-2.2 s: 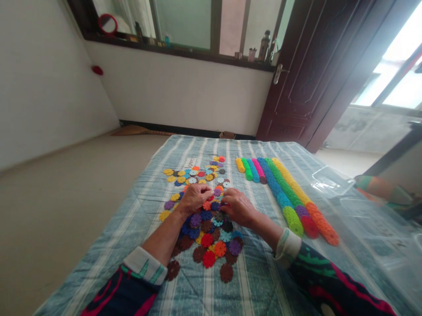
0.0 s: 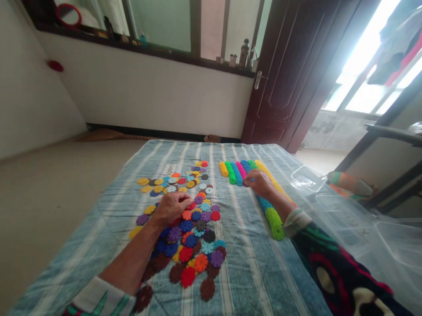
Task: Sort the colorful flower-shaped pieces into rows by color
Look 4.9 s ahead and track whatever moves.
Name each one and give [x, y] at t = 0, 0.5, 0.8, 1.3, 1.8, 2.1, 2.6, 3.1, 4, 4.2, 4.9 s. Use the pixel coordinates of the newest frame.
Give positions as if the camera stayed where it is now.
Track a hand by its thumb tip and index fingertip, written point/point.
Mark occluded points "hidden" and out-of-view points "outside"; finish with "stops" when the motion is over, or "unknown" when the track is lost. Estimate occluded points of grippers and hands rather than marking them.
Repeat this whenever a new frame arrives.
brown flower-shaped piece: [222, 252] [222, 252] [222, 252] [222, 252] [218, 257] [222, 253] [224, 245] [240, 210] [247, 184] stops
right hand: [244, 182]/[243, 186] [248, 182]/[246, 185] [250, 185]/[246, 185] [227, 215]/[228, 217] [219, 261]/[218, 264] [226, 262]/[220, 259] [223, 255]/[230, 249] [238, 211]/[243, 212] [249, 184]/[248, 184] [248, 188]/[247, 187] [231, 224]/[236, 224]

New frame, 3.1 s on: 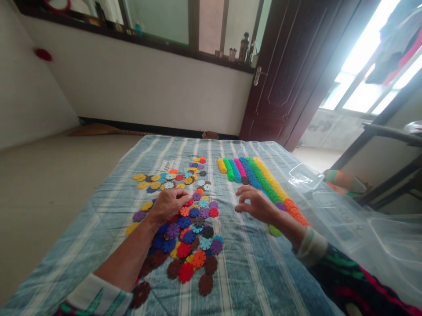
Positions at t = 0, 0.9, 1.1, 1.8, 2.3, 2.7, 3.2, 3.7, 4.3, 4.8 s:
brown flower-shaped piece: [238, 207] [245, 181] [245, 180] [246, 182] [246, 182] [246, 182] hidden hidden hidden hidden
brown flower-shaped piece: [211, 265] [211, 265] [211, 265] [211, 265] [210, 267] [226, 225] [246, 181] stops
brown flower-shaped piece: [206, 284] [206, 284] [206, 284] [206, 284] [206, 284] [206, 284] [206, 284] [206, 284] [206, 287] [213, 264]
right hand: [236, 208]/[241, 209] [246, 181]/[246, 181] [246, 185]/[245, 184] [229, 221]/[233, 221] [209, 274]/[212, 268] [228, 222]/[228, 225] [248, 180]/[247, 184] [247, 182]/[245, 184] [205, 280]/[212, 272] [213, 261]/[215, 265]

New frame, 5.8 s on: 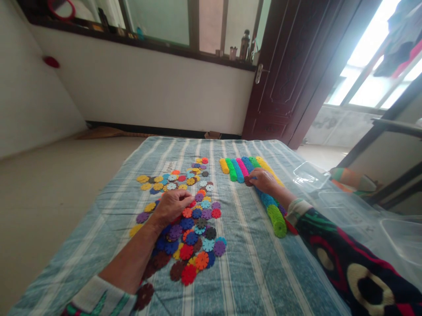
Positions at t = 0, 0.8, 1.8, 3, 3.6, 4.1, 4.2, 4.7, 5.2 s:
brown flower-shaped piece: [177, 271] [177, 271] [171, 283] [248, 182] [248, 183] [248, 183] [248, 183] [248, 183] hidden
brown flower-shaped piece: [198, 246] [198, 246] [198, 246] [198, 246] [198, 246] [197, 250] [197, 250] [222, 212] [250, 182]
right hand: [250, 180]/[249, 183] [196, 272]/[202, 276] [171, 289]/[177, 288] [249, 179]/[250, 185] [208, 231]/[212, 235] [192, 253]/[200, 248] [194, 250]/[200, 249] [224, 210]/[224, 217] [253, 179]/[255, 188]

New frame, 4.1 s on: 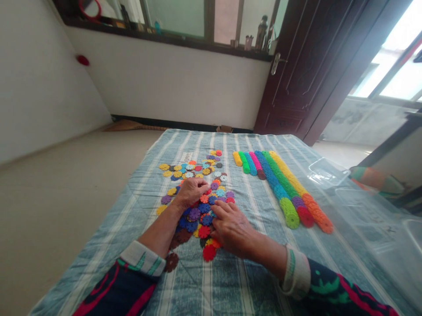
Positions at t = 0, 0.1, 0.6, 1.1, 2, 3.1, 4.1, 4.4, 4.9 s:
brown flower-shaped piece: [212, 229] [212, 230] [236, 199] [261, 174] hidden [261, 175] [261, 175] [261, 175] hidden
brown flower-shaped piece: hidden hidden hidden hidden hidden [193, 219] [197, 215] [219, 204] [262, 174]
right hand: [208, 232]/[214, 229] [209, 230]/[214, 229] [238, 197]/[237, 203] [265, 172]/[267, 180] [254, 182]/[253, 184] [191, 220]/[196, 220] [200, 221]/[200, 225] [221, 202]/[221, 211] [264, 172]/[262, 178]

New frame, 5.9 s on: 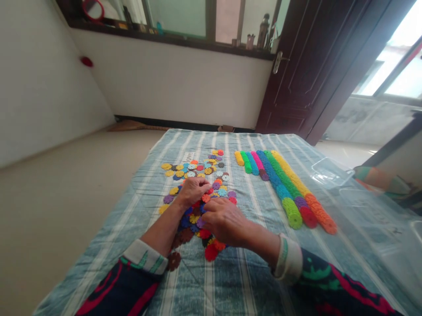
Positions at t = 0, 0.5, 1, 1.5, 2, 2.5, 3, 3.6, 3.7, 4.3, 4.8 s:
purple flower-shaped piece: [201, 223] [200, 226] [263, 177] [266, 176] [266, 177] [266, 178] stops
right hand: [202, 225]/[208, 228] [201, 226]/[205, 229] [259, 176]/[259, 181] [264, 173]/[263, 176] [263, 174]/[263, 179] [254, 186]/[254, 190] [202, 243]/[209, 246] [185, 263]/[188, 262] [188, 261]/[193, 258] [198, 239]/[202, 236] [196, 233]/[201, 232]

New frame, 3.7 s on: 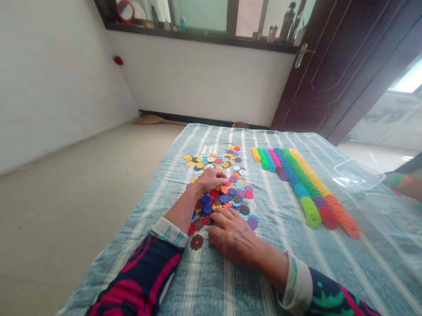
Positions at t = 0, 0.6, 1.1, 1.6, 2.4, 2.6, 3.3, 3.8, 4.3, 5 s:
brown flower-shaped piece: hidden hidden hidden hidden [216, 205] [216, 205] [215, 206] [215, 205] [252, 177] [280, 174]
left hand: [229, 182]/[228, 183] [229, 182]/[228, 183] [227, 181]/[227, 182] [227, 176]/[224, 177] [193, 186]/[191, 190] stops
right hand: [208, 240]/[212, 239] [215, 223]/[219, 221] [214, 217]/[218, 217] [215, 218]/[217, 218] [219, 214]/[220, 216] [219, 213]/[219, 215] [220, 213]/[220, 217] [220, 213]/[219, 216] [257, 175]/[255, 183] [285, 171]/[285, 177]

